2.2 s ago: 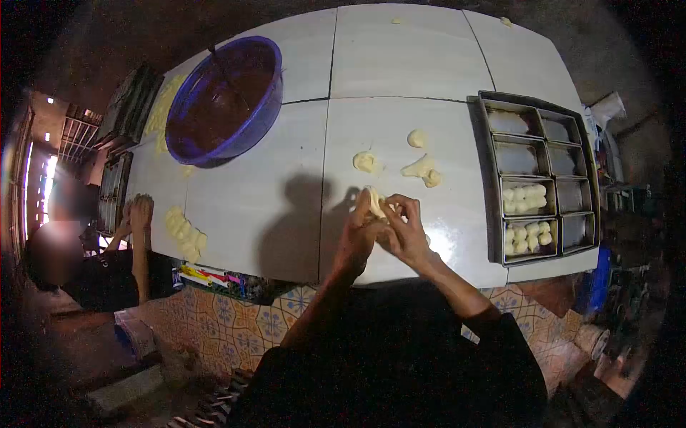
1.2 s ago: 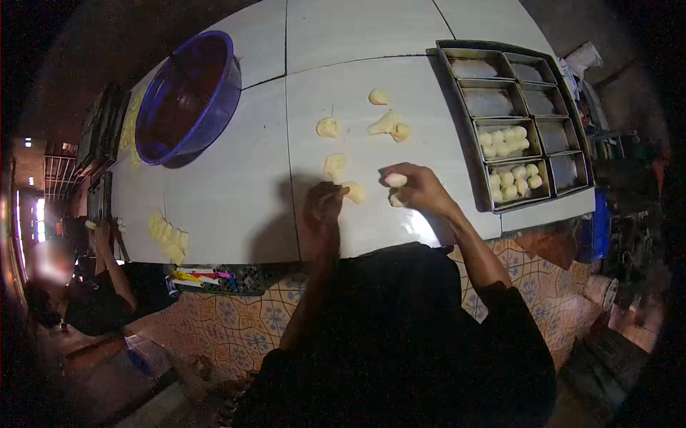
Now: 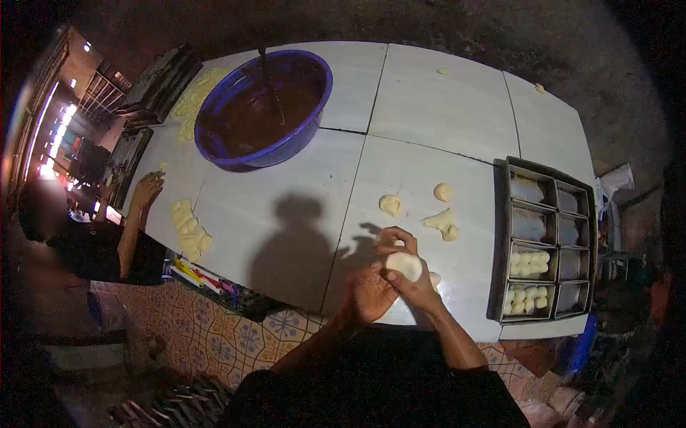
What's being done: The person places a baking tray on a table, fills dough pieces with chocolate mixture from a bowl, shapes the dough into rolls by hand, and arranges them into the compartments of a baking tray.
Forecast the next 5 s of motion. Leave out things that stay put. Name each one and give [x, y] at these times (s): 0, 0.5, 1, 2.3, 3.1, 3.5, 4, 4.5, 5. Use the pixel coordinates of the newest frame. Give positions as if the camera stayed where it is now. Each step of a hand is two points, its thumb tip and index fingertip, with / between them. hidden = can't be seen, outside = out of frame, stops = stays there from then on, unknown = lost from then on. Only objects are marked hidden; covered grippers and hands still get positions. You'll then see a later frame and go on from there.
pale dough piece: [403, 266] [287, 118] [310, 111] [426, 309] [451, 284] stops
pale dough piece: [386, 241] [386, 241] [386, 241] [386, 241] [367, 246] [397, 250] [309, 98] [309, 110] [391, 225]
left hand: [369, 259]/[400, 253] [290, 85]/[289, 102] [310, 97]/[319, 115] [430, 316]/[434, 289] [351, 263]/[342, 250] [388, 247]/[394, 245] [283, 80]/[303, 95] [299, 71]/[316, 103] [394, 231]/[396, 224]
right hand: [389, 275]/[384, 245] [407, 247]/[410, 212] [422, 220]/[423, 198] [433, 316]/[429, 293] [364, 256]/[360, 245] [393, 237]/[385, 229] [406, 210]/[421, 175] [406, 211]/[414, 184] [401, 250]/[402, 231]

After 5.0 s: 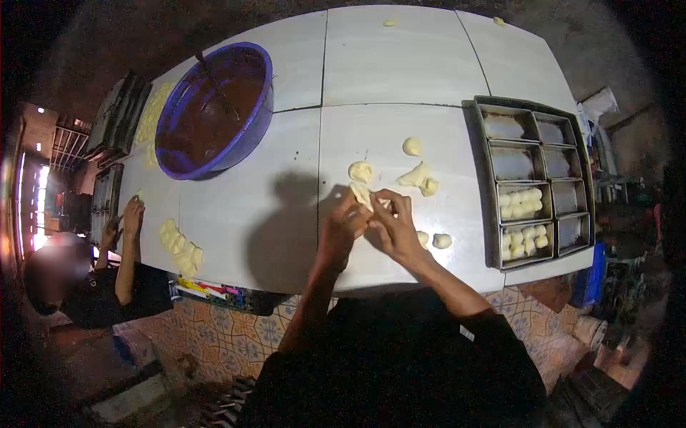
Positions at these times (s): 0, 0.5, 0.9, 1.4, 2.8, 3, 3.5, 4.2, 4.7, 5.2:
pale dough piece: [361, 196] [395, 243] [410, 280] hidden hidden hidden hidden hidden hidden hidden
pale dough piece: [429, 186] [429, 186] [429, 186] [429, 186] [429, 186] [424, 192] [387, 222] [243, 106] [257, 112] [365, 215]
left hand: [361, 204]/[364, 195] [393, 243]/[396, 240] [412, 276]/[412, 259] [336, 249]/[336, 244] [339, 244]/[336, 237] [344, 242]/[343, 236] [391, 233]/[387, 223] [235, 81]/[239, 92] [227, 90]/[266, 102] [369, 227]/[365, 208]
right hand: [375, 221]/[372, 201] [400, 251]/[397, 243] [420, 275]/[407, 260] [446, 237]/[441, 228] [458, 184]/[457, 166] [418, 203]/[423, 190] [397, 218]/[391, 210] [377, 196]/[373, 158] [375, 188]/[368, 161] [381, 235]/[374, 222]

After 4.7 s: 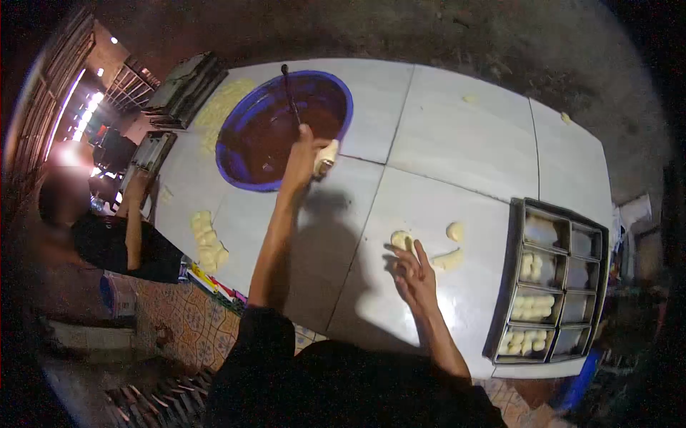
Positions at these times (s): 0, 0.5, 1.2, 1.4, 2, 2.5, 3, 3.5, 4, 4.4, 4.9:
pale dough piece: [326, 157] [391, 285] [389, 314] [388, 298] [386, 286] stops
pale dough piece: [400, 240] [400, 240] [400, 240] [400, 240] [397, 251] [401, 271] [312, 132] [316, 165] [393, 282] [395, 314] [394, 272]
left hand: [307, 130]/[338, 151] [392, 298]/[394, 279] [389, 319]/[388, 309] [376, 316]/[372, 293] [371, 274]/[370, 262] [392, 268]/[398, 261] [303, 119]/[315, 133] [298, 132]/[333, 158] [389, 291]/[392, 272] [394, 306]/[393, 299] [361, 294]/[357, 280]
right hand: [410, 268]/[411, 239] [400, 308]/[398, 296] [393, 321]/[391, 300] [384, 314]/[385, 284] [389, 252]/[387, 243] [393, 262]/[386, 249] [410, 246]/[403, 217] [400, 259]/[403, 237] [395, 303]/[400, 287] [399, 316]/[398, 305] [392, 287]/[386, 272]

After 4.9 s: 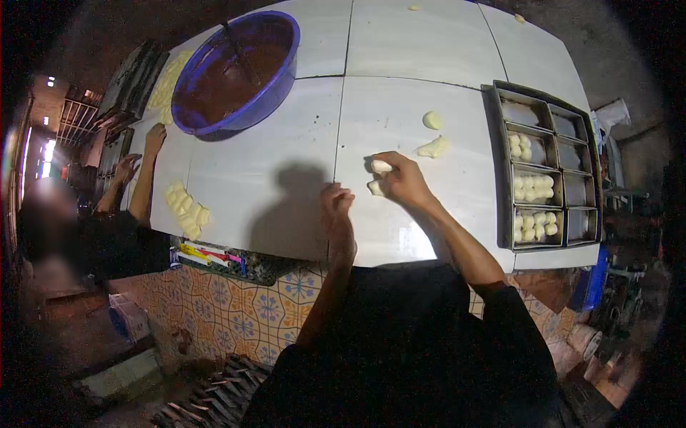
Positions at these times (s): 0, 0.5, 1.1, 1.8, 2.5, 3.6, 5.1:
elongated dough piece: [433, 148] [423, 149] [370, 179] [264, 83] [369, 157] [399, 208] hidden
round dough piece: [432, 120] [432, 120] [432, 120] [432, 120] [432, 120] [432, 120] [359, 94]
left hand: [353, 195]/[344, 183] [367, 191]/[356, 176] [365, 177]/[369, 174] [265, 47]/[270, 68] [339, 140]/[362, 138] [378, 214]/[373, 195] [277, 83]/[331, 70]
right hand: [384, 182]/[372, 168] [426, 155]/[429, 144] [364, 159]/[358, 152] [397, 153]/[393, 122] [384, 155]/[376, 152] [398, 216]/[389, 194] [398, 121]/[395, 106]

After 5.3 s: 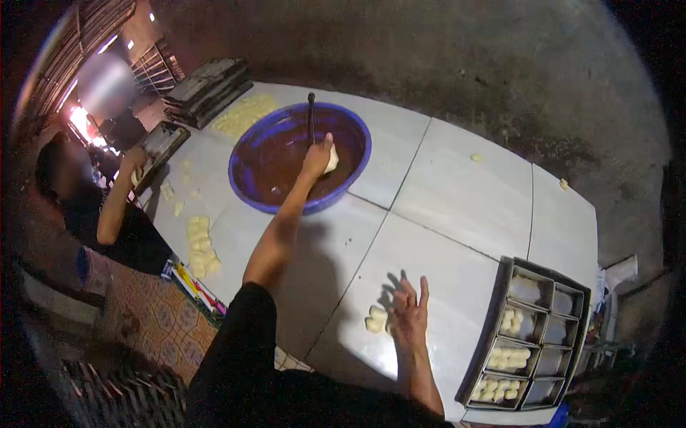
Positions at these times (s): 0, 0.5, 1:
round dough piece: [331, 158] [346, 173] [379, 296]
left hand: [331, 139]/[336, 164] [343, 149]/[345, 170] [379, 321]/[381, 302]
right hand: [413, 307]/[423, 278] [407, 295]/[413, 272] [384, 326]/[388, 311]

